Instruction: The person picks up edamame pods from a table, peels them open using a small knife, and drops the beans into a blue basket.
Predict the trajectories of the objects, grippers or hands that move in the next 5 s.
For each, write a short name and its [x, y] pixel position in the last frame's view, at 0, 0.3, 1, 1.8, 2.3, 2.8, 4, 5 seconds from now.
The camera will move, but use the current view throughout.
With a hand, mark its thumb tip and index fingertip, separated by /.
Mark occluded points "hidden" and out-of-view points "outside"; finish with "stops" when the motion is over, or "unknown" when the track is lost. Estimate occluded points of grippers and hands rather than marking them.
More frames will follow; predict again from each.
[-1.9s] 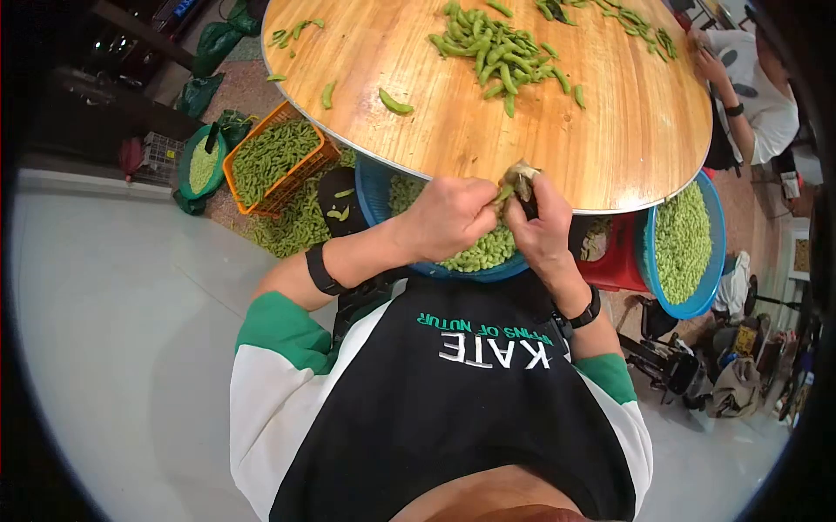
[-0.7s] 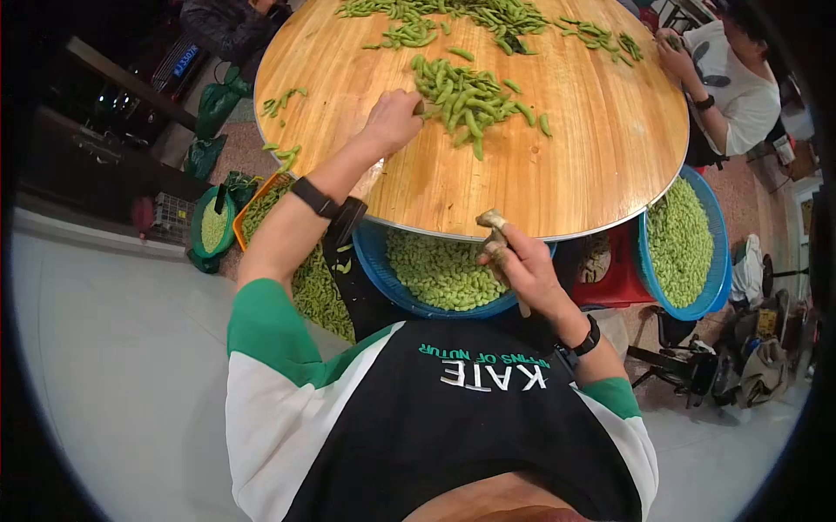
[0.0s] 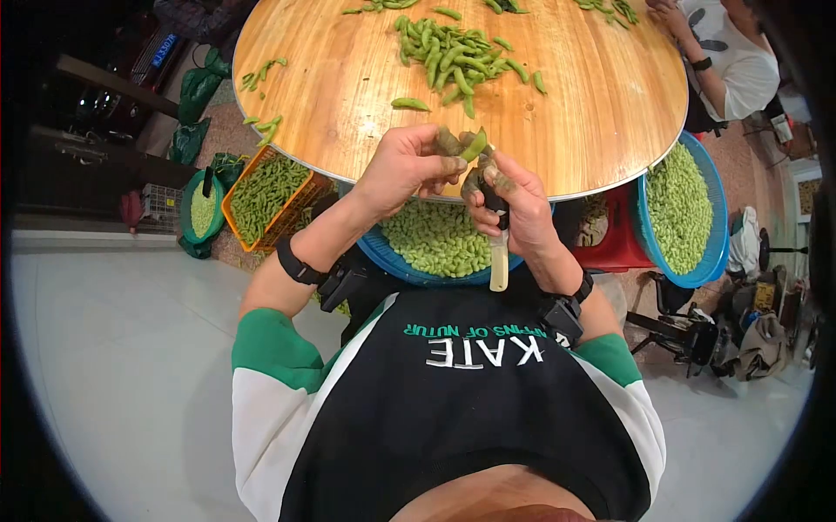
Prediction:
small knife with cream handle: [499, 243] [504, 241] [507, 254] [505, 197] [492, 216] [490, 222] [497, 248] [496, 255]
green edamame pod: [473, 146] [477, 151] [479, 160] [477, 173] [459, 206] [362, 147] [303, 144] [303, 144]
green edamame pod: [410, 104] [410, 104] [410, 104] [410, 104] [410, 104] [410, 104] [472, 159] [469, 159]
left hand: [461, 162]/[457, 162] [463, 164]/[460, 160] [453, 179]/[451, 169] [460, 195]/[459, 190] [448, 216]/[451, 199] [365, 168]/[364, 155] [457, 173]/[461, 166] [459, 169]/[456, 168]
right hand: [494, 170]/[475, 167] [495, 172]/[476, 170] [502, 170]/[473, 154] [486, 183]/[493, 153] [477, 205]/[479, 191] [471, 224]/[470, 211] [494, 177]/[470, 161] [490, 174]/[469, 164]

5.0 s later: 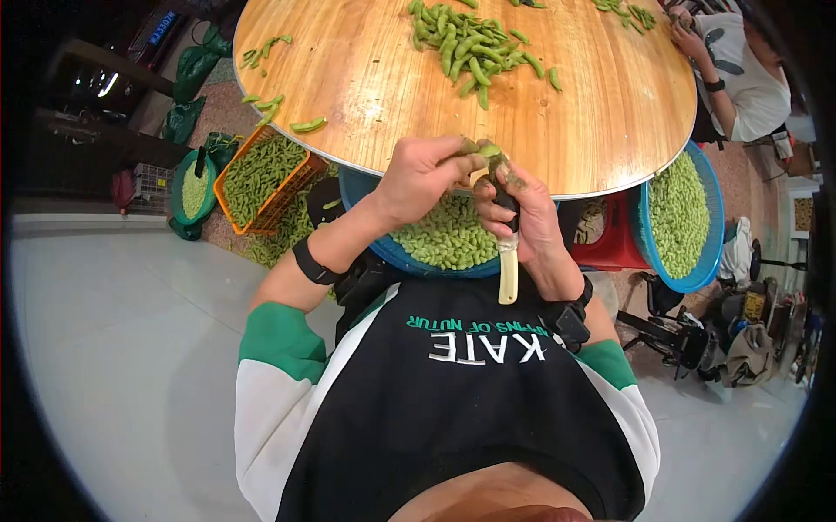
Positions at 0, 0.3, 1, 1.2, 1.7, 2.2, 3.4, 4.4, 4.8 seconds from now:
small knife with cream handle: [508, 253] [521, 238] [514, 193] [498, 230] [524, 238] [508, 232] [516, 255] [517, 187] [496, 219]
green edamame pod: [486, 153] [489, 160] [480, 202] [352, 173] hidden hidden hidden hidden hidden
green edamame pod: [466, 86] [466, 86] [466, 86] [466, 86] [462, 78] [485, 132] [484, 158] [485, 191] [466, 217]
left hand: [477, 162]/[473, 161] [477, 172]/[487, 177] [460, 211]/[456, 204] [342, 166]/[344, 154] [458, 88]/[447, 78] [478, 148]/[472, 142] [467, 169]/[462, 162] [467, 210]/[463, 203] [442, 224]/[463, 214]
right hand: [507, 170]/[485, 157] [496, 177]/[494, 160] [499, 182]/[502, 161] [489, 230]/[481, 209] [510, 188]/[492, 164] [503, 158]/[488, 149] [510, 170]/[497, 170] [497, 177]/[503, 160] [476, 212]/[481, 196]

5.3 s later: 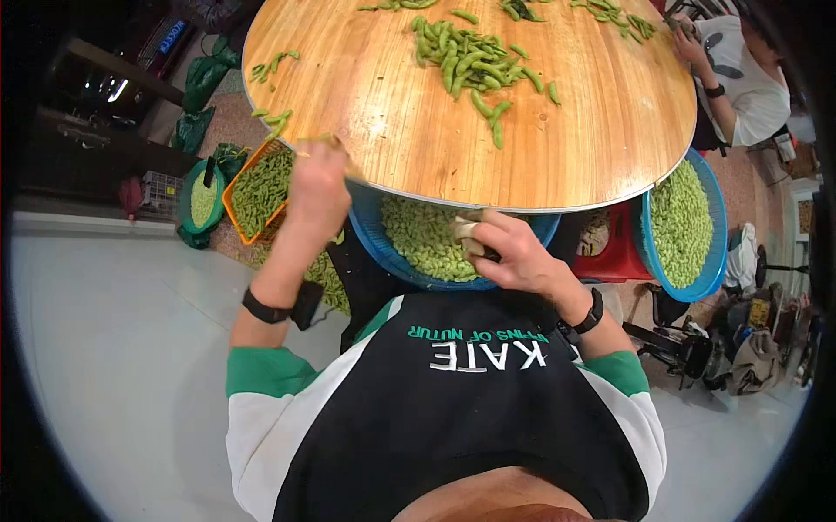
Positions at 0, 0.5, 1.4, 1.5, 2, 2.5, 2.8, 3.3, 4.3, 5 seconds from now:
small knife with cream handle: [490, 253] [528, 253] [518, 254] [524, 257] [521, 270] [515, 254] [518, 249] [522, 211] [507, 259] [512, 249]
green edamame pod: [481, 104] [484, 103] [508, 165] [508, 170] [495, 174] [492, 173] [495, 177] [492, 191] [484, 184] [480, 196]
left hand: [337, 170]/[342, 161] [471, 107]/[480, 100] [489, 167]/[488, 167] [488, 176]/[488, 174] [478, 185]/[473, 175] [477, 177]/[479, 188] [473, 201]/[478, 192] [482, 206]/[476, 197] [472, 186]/[481, 181] [474, 187]/[478, 192]
right hand: [477, 252]/[472, 234] [519, 202]/[506, 174] [521, 182]/[499, 158] [522, 187]/[498, 163] [516, 187]/[499, 179] [499, 191]/[488, 169] [501, 192]/[500, 171] [502, 200]/[503, 184] [501, 198]/[482, 172] [493, 203]/[484, 174]

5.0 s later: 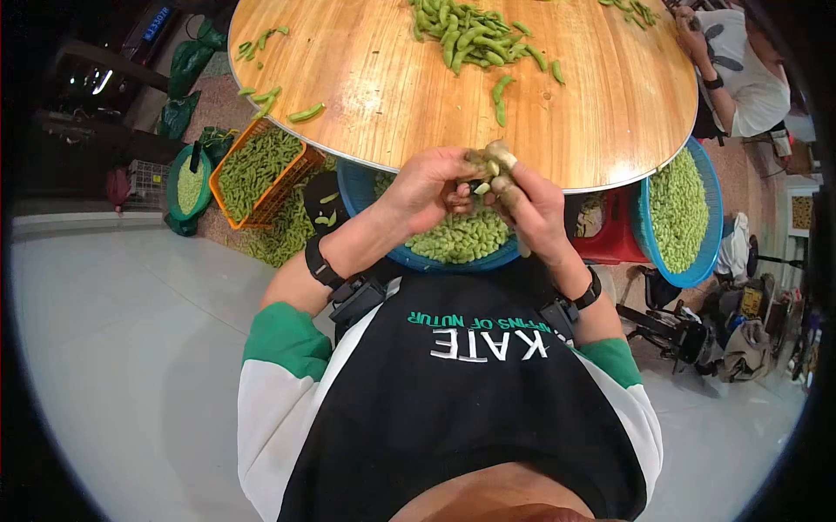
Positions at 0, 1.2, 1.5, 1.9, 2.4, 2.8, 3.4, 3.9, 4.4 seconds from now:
small knife with cream handle: [519, 232] [522, 241] [511, 246] [521, 229] [508, 207] [544, 233] [525, 241] [525, 241] [522, 235]
green edamame pod: [500, 114] [500, 114] [500, 114] [500, 114] [500, 114] [511, 92] [504, 148] [501, 153] [501, 169]
left hand: [479, 166]/[484, 171] [472, 187]/[473, 181] [479, 178]/[475, 173] [456, 180]/[461, 173] [449, 100]/[442, 94] [503, 84]/[496, 72] [495, 151]/[495, 141] [499, 161]/[500, 154] [488, 158]/[497, 158]
right hand: [499, 183]/[490, 153] [508, 177]/[494, 183] [512, 173]/[494, 175] [500, 180]/[494, 178] [486, 210]/[477, 180] [537, 165]/[521, 143] [530, 164]/[504, 141] [522, 170]/[497, 147] [505, 188]/[491, 173]

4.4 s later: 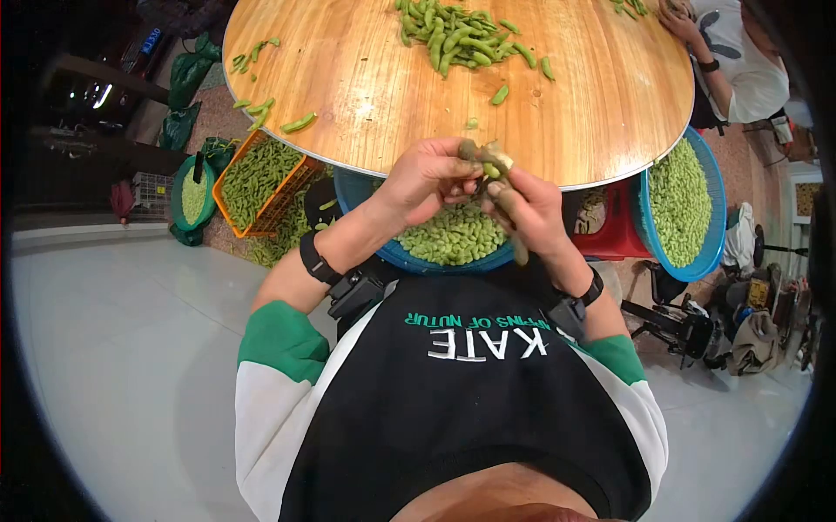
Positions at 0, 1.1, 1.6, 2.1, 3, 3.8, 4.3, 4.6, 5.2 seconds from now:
small knife with cream handle: [513, 235] [510, 248] [508, 246] [506, 241] [531, 224] [541, 232] [516, 232] [508, 232] [507, 186]
green edamame pod: [490, 170] [474, 169] [472, 171] [472, 186] hidden hidden hidden hidden hidden
short green edamame pod: [500, 94] [500, 94] [500, 94] [500, 94] [500, 94] [512, 94] [510, 139] [496, 139] [478, 160]
left hand: [474, 159]/[483, 159] [468, 177]/[473, 174] [466, 179]/[473, 170] [463, 178]/[469, 177] [469, 124]/[471, 119] [501, 101]/[504, 94] [498, 143]/[496, 144] [489, 145]/[490, 147] [477, 154]/[482, 162]
right hand: [494, 188]/[479, 174] [493, 186]/[469, 161] [491, 188]/[466, 174] [479, 204]/[467, 170] [507, 207]/[498, 179] [540, 179]/[526, 155] [521, 167]/[502, 151] [513, 164]/[493, 140] [491, 177]/[485, 147]

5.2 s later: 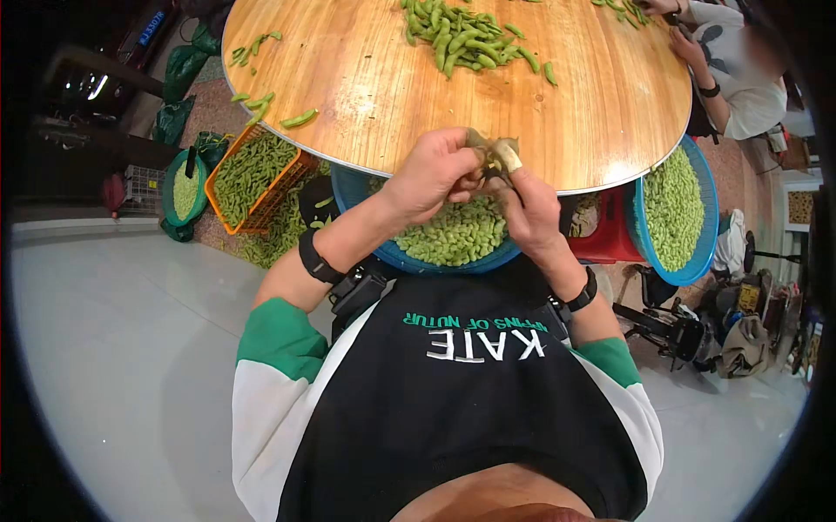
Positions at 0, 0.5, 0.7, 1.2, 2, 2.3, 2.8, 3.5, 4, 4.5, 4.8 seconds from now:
small knife with cream handle: [511, 189] [501, 215] [488, 215] [520, 226] [513, 232] [522, 244] [509, 246] [506, 190] [496, 225] [490, 217] [528, 226]
short green edamame pod: [489, 163] [390, 158] hidden hidden hidden hidden hidden hidden hidden hidden hidden
green edamame pod: hidden hidden hidden [437, 60] [491, 135] [492, 149] [488, 143] [486, 179] [464, 211] hidden hidden
left hand: [483, 156]/[488, 164] [387, 164]/[383, 162] [364, 122]/[354, 121] [435, 70]/[429, 60] [472, 138]/[473, 136] [466, 147]/[483, 144] [473, 149]/[472, 159] [472, 196]/[482, 187] [434, 223]/[450, 207] [408, 86]/[400, 78] [432, 60]/[421, 51]
right hand: [495, 180]/[491, 150] [480, 214]/[472, 194] [474, 214]/[467, 199] [513, 162]/[496, 138] [506, 160]/[489, 149] [520, 168]/[496, 153] [506, 166]/[482, 145] [500, 186]/[504, 166] [483, 225]/[486, 207] [467, 221]/[467, 197] [517, 181]/[505, 148]

